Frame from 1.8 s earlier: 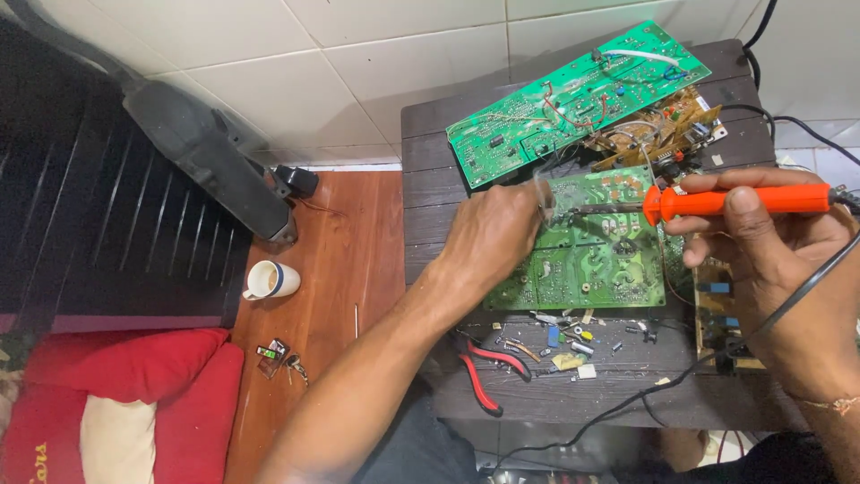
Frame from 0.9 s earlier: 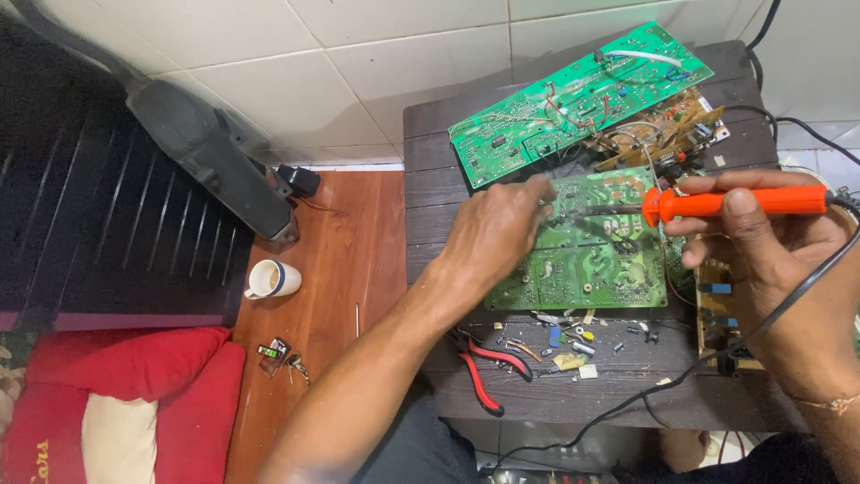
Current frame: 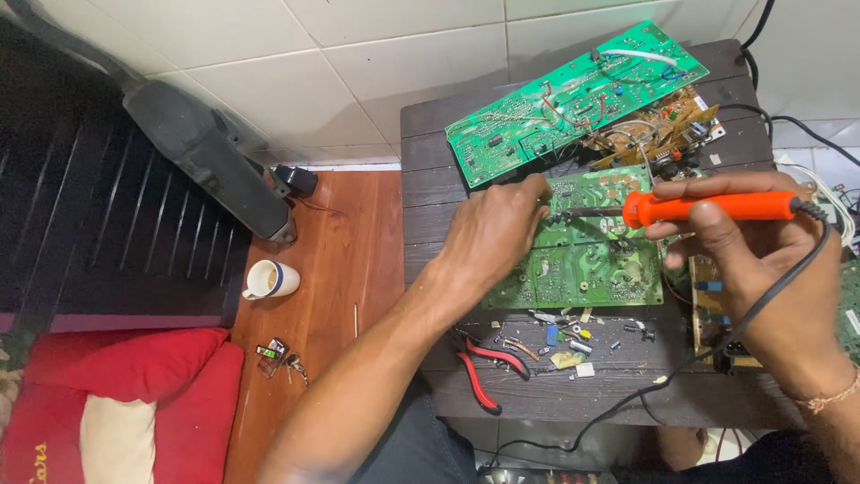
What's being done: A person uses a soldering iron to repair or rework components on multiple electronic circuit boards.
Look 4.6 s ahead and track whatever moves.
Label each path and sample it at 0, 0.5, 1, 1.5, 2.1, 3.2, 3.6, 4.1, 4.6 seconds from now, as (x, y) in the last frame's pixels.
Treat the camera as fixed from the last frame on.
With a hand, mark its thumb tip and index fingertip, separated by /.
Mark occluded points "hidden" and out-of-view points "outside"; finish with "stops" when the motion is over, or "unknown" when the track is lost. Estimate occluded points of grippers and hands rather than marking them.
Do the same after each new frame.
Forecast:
left hand: (541, 209)/(535, 196) (540, 210)/(536, 202) (545, 214)/(540, 207) stops

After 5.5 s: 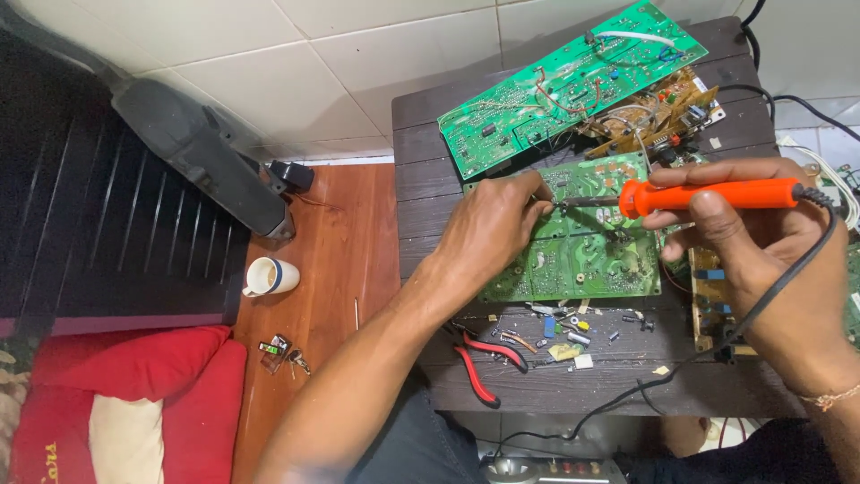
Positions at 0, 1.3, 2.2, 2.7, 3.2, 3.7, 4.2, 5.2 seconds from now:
orange soldering iron: (673, 198) (719, 181) (777, 142) (778, 135) (764, 144) (761, 149) (780, 153) (859, 215)
left hand: (542, 207)/(541, 202) (533, 193)/(531, 184) (512, 184)/(530, 179) (509, 188)/(522, 185) (538, 207)/(530, 206) (537, 205)/(530, 205) (523, 191)/(521, 192) (496, 216)/(500, 202)
right hand: (697, 197)/(700, 174) (753, 179)/(743, 156) (776, 187)/(779, 177) (781, 205)/(789, 169) (767, 205)/(782, 177) (754, 199)/(777, 170) (784, 203)/(805, 176) outside

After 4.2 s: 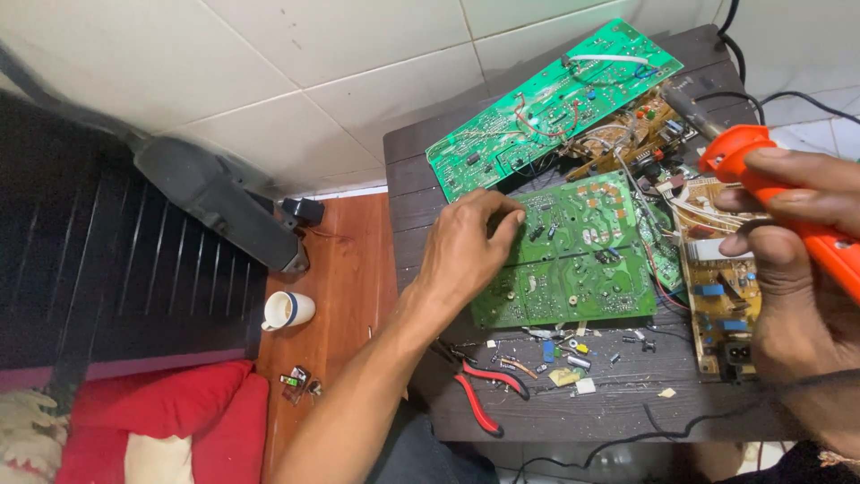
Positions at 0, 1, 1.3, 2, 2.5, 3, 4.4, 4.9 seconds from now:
orange soldering iron: (762, 172) (839, 244) (859, 272) (853, 349) (831, 379) (739, 293) (742, 223) (735, 217)
left hand: (514, 218)/(513, 217) (488, 245)/(491, 230) (488, 296)/(488, 291) (490, 379)/(488, 365) (494, 405)/(490, 390) (517, 376)/(508, 367) (510, 329)/(505, 326) (517, 298)/(521, 283)
right hand: (772, 224)/(791, 195) (859, 298)/outside outside (854, 382)/outside (831, 437)/(833, 427) (745, 347)/(772, 343) (769, 280)/(777, 250) (803, 256)/(778, 207)

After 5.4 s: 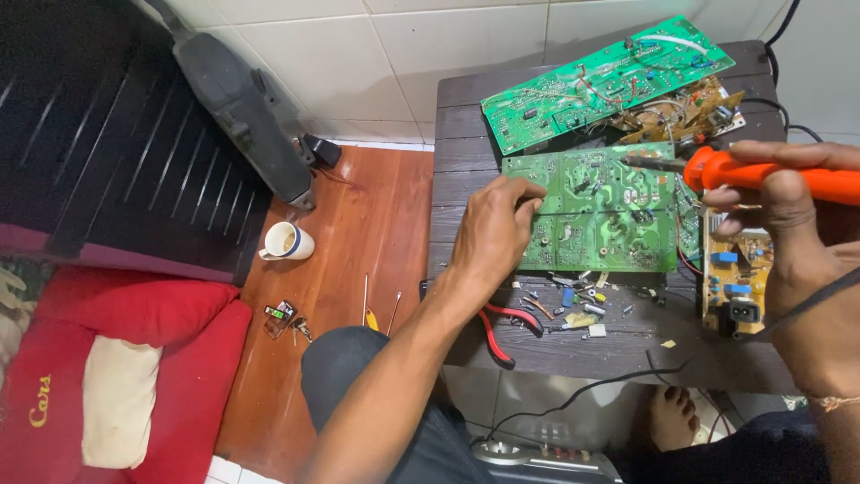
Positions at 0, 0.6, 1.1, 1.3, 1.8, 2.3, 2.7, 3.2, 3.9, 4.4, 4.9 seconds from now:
orange soldering iron: (742, 173) (722, 172) (712, 176) (706, 183) (725, 176) (736, 169) (740, 165) (744, 159) (741, 170) stops
left hand: (531, 208)/(541, 195) (545, 184)/(553, 170) (547, 182)/(550, 181) (545, 184)/(545, 186) (521, 143)/(520, 142) (528, 138)/(531, 125) (543, 151)/(551, 136) (555, 155)/(560, 143) (572, 172)/(577, 169) (568, 179)/(576, 166) (568, 187)/(576, 173)
right hand: (777, 166)/(760, 152) (739, 162)/(732, 153) (748, 175)/(746, 158) (740, 176)/(727, 165) (784, 176)/(764, 155) (797, 169)/(761, 150) (784, 160)/(762, 148) (773, 159)/(771, 142) (762, 166)/(772, 147) (759, 173)/(775, 155) (761, 173)/(778, 157)

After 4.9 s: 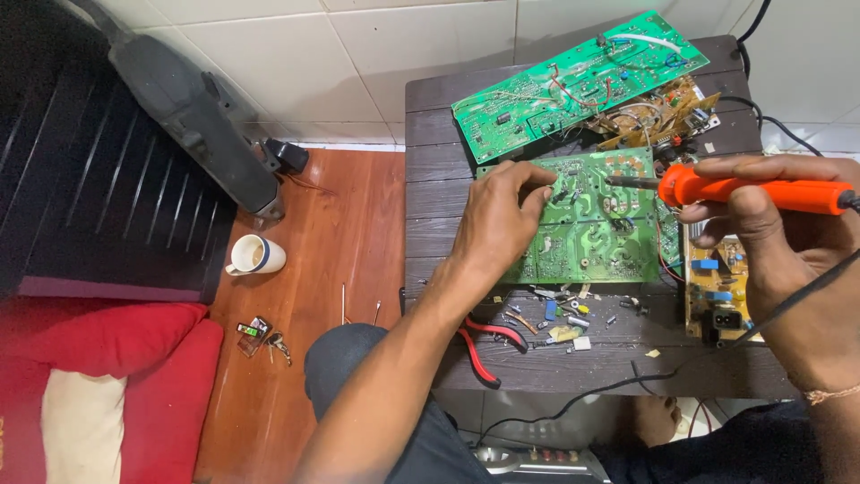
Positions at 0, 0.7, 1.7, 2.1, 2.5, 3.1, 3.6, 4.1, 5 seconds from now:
orange soldering iron: (720, 190) (720, 187) (725, 189) (720, 186) (724, 187) (724, 181) (704, 178) (701, 180) (697, 182)
left hand: (541, 195)/(549, 180) (550, 185)/(562, 167) (575, 180)/(572, 179) (579, 183)/(574, 180) (578, 182)/(577, 179) (569, 174)/(573, 172) stops
right hand: (739, 188)/(755, 169) (734, 190)/(759, 167) (739, 198)/(759, 169) (732, 201)/(756, 172) (739, 200)/(756, 171) (739, 193)/(759, 164) (727, 179)/(734, 156) stops

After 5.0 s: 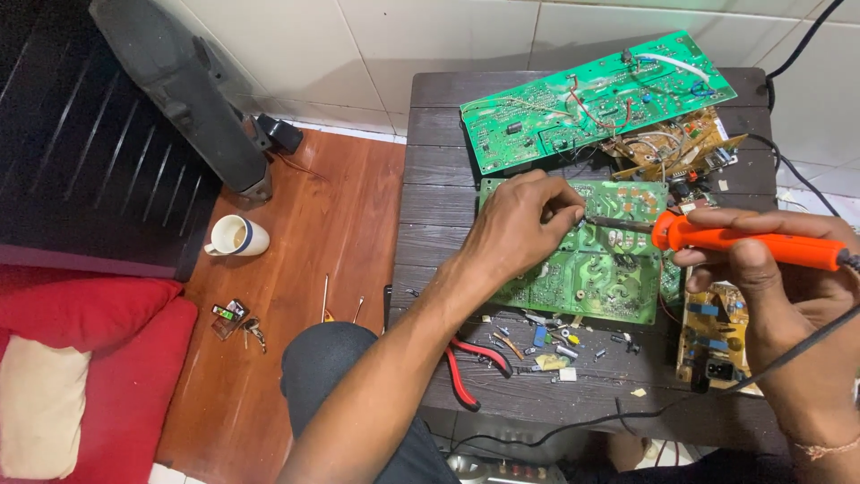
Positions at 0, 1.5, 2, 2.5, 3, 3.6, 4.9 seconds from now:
orange soldering iron: (709, 238) (707, 237) (714, 232) (725, 229) (733, 228) (708, 235) (707, 237)
right hand: (744, 242)/(754, 221) (743, 241)/(753, 221) (748, 239)/(760, 217) (760, 232)/(756, 211) (771, 233)/(765, 209) (737, 238)/(749, 219) (733, 241)/(747, 224)

